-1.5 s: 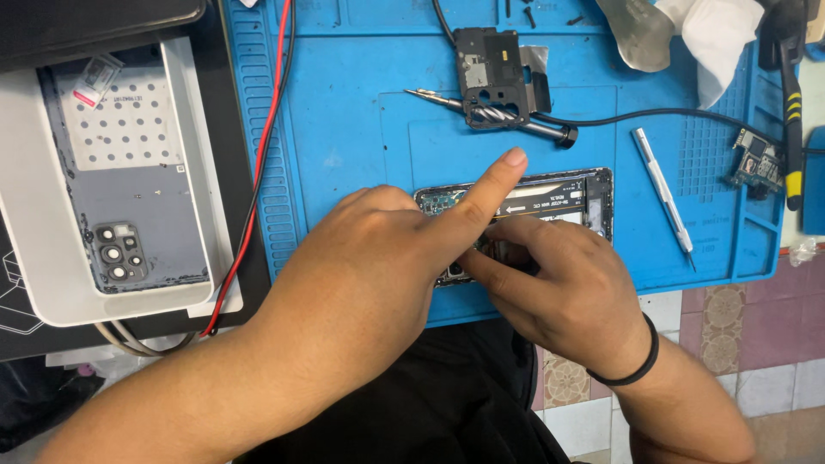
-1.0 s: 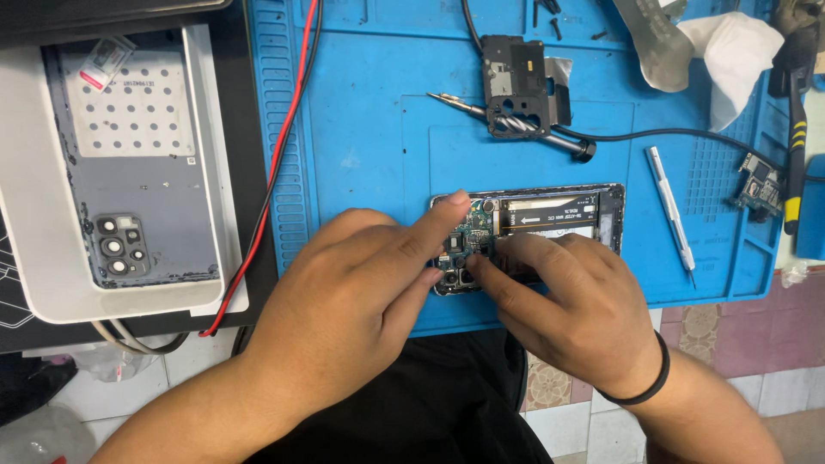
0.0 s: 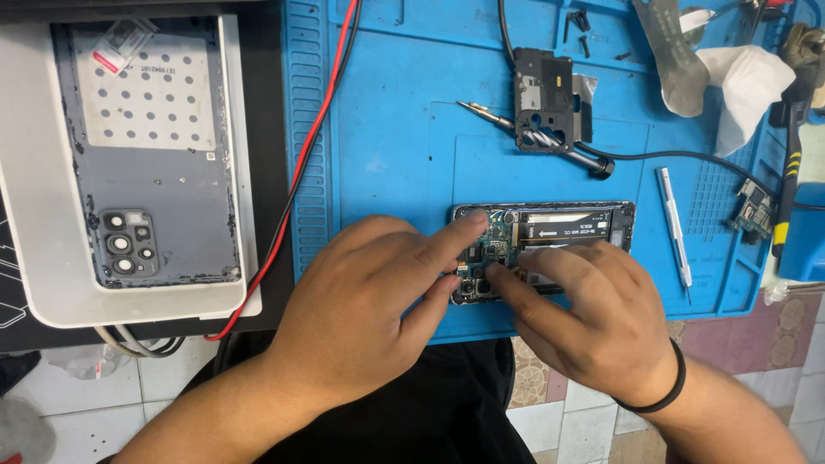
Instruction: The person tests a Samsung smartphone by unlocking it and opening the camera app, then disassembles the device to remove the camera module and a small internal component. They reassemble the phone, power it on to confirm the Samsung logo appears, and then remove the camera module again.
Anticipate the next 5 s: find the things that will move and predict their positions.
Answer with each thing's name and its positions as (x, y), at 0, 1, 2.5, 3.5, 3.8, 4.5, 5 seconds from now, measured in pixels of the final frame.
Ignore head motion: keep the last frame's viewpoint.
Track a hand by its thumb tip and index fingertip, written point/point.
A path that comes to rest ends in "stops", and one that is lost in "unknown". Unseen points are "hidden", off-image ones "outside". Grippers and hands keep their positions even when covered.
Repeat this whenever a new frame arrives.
opened Samsung smartphone: (541, 246) (541, 246) (541, 246) (517, 272) (532, 257) (550, 233) (545, 235)
left hand: (456, 282)/(479, 213) (458, 308)/(482, 241) (466, 329)/(491, 266) (463, 339)/(459, 273) (467, 348)/(452, 272) (467, 350)/(451, 273) (471, 356)/(456, 276)
right hand: (521, 300)/(496, 275) (550, 313)/(527, 286) (556, 341)/(533, 308) (544, 361)/(564, 263) (558, 344)/(638, 256) (581, 324)/(745, 253) (572, 325)/(722, 251)

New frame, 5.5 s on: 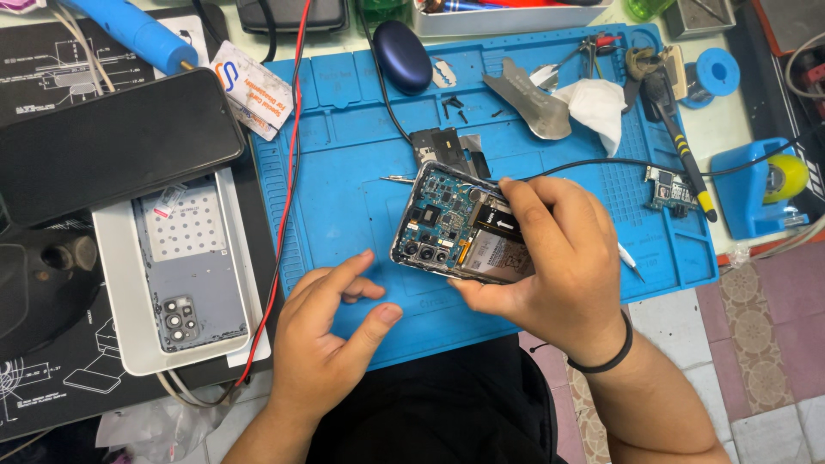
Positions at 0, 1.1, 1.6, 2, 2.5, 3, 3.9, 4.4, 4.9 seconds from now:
opened Samsung smartphone: (483, 232) (561, 245) (518, 225) (534, 218) (528, 220) (533, 220) (556, 201) (560, 201) (554, 209)
right hand: (456, 270)/(506, 184) (655, 256)/(509, 210) (596, 210)/(489, 185) (604, 202)/(501, 185) (606, 202)/(496, 186) (607, 204)/(498, 184) (624, 186)/(528, 164) (625, 184)/(525, 162) (626, 188)/(523, 170)

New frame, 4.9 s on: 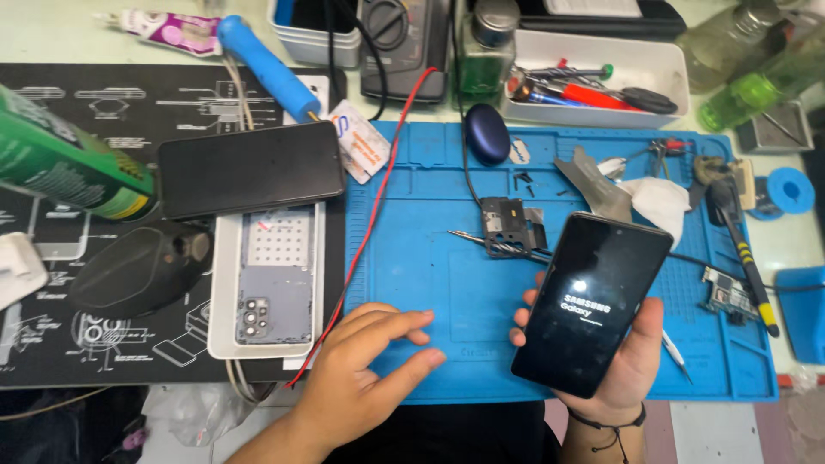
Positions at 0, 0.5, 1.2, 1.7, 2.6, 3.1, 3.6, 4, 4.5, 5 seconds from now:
opened Samsung smartphone: (589, 305) (599, 313) (598, 314) (599, 309) (601, 305) (602, 307) (598, 315) (596, 341) (612, 331) (481, 374)
black smartphone in a case: (251, 170) (261, 177) (266, 179) (288, 207) (295, 211) (294, 219) (274, 206) (250, 211) (211, 223) (211, 223)
left hand: (437, 357)/(427, 311) (278, 234)/(260, 116) (289, 239)/(253, 97) (316, 245)/(269, 137) (326, 254)/(246, 130) (319, 262)/(262, 146) (309, 258)/(247, 134) (282, 270)/(221, 141) (321, 393)/(253, 303) (447, 463)/(372, 314)
right hand: (664, 303)/(563, 262) (677, 313)/(571, 267) (676, 315)/(570, 267) (674, 309)/(569, 266) (672, 309)/(571, 271) (673, 309)/(568, 279) (676, 316)/(563, 281) (687, 347)/(562, 293) (709, 341)/(575, 281) (474, 433)/(473, 340)

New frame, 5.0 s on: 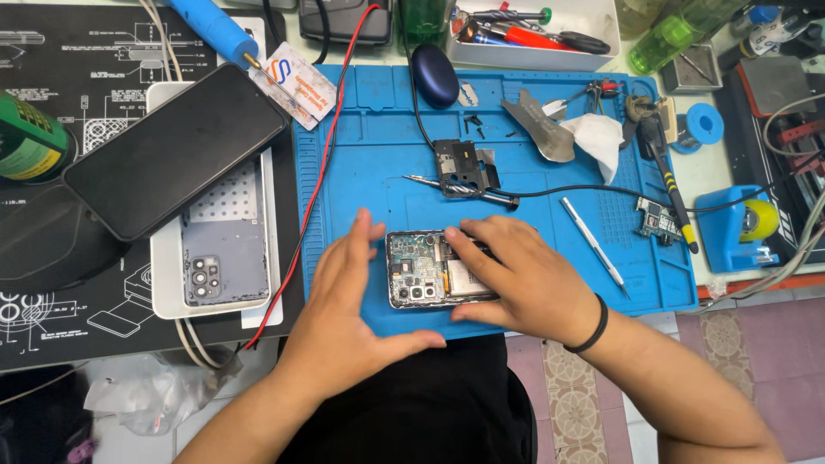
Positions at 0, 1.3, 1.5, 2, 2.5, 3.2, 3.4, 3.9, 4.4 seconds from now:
black plastic motherboard cover: (459, 168) (449, 152) (449, 152) (457, 157) (460, 164) (603, 109) (584, 167) (420, 245) (418, 242)
left hand: (434, 345)/(354, 210) (419, 294)/(379, 195) (419, 294)/(379, 196) (417, 294)/(378, 194) (419, 300)/(378, 199) (413, 294)/(373, 197) (415, 294)/(374, 194) (383, 249)/(353, 179) (392, 247)/(357, 175)
right hand: (456, 320)/(450, 233) (449, 195)/(444, 164) (449, 199)/(448, 164) (460, 198)/(449, 126) (466, 209)/(451, 130) (645, 134)/(552, 99) (636, 202)/(547, 136) (431, 299)/(418, 216) (421, 291)/(408, 213)

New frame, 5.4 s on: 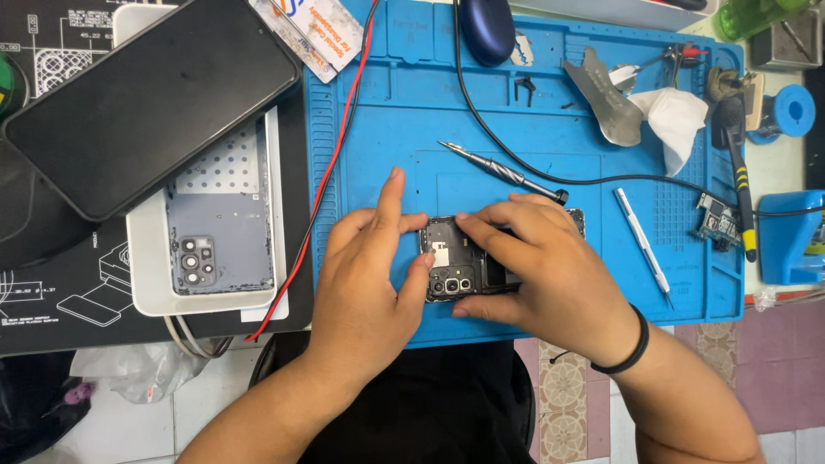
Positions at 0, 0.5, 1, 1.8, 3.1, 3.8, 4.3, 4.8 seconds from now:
black plastic motherboard cover: (454, 258) (450, 242) (449, 245) (454, 255) (455, 237) (452, 232) stops
left hand: (427, 261)/(398, 173) (426, 247)/(401, 157) (420, 250)/(396, 163) (423, 258)/(399, 174) (428, 275)/(425, 173) (430, 272)/(426, 173) (430, 263)/(426, 161) (432, 270)/(445, 229)
right hand: (460, 318)/(458, 225) (445, 305)/(455, 212) (462, 313)/(474, 226) (469, 355)/(483, 298) (445, 331)/(458, 278) (441, 321)/(453, 276) (435, 308)/(453, 271) (456, 313)/(476, 271)

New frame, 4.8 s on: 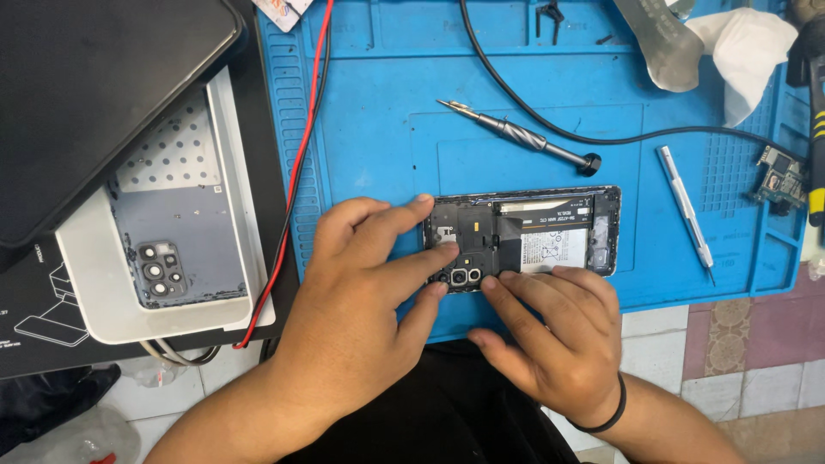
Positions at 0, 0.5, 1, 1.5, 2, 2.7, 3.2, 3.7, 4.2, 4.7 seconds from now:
black plastic motherboard cover: (463, 241) (463, 228) (465, 219) (464, 237) (466, 227) (461, 268) (464, 287) (469, 293) (466, 290) (478, 252)
left hand: (440, 293)/(453, 245) (441, 285)/(449, 235) (442, 267)/(452, 222) (442, 291)/(449, 241) (442, 276)/(448, 234) (446, 332)/(433, 227) (450, 349)/(437, 258) (454, 358)/(441, 265) (457, 355)/(440, 262) (458, 358)/(425, 245)
right hand: (469, 332)/(491, 285) (458, 323)/(475, 277) (459, 314)/(474, 266) (471, 331)/(487, 286) (465, 319)/(481, 279) (508, 317)/(495, 253) (527, 327)/(496, 298) (538, 304)/(501, 293) (520, 298)/(506, 290) (517, 253)/(523, 232)

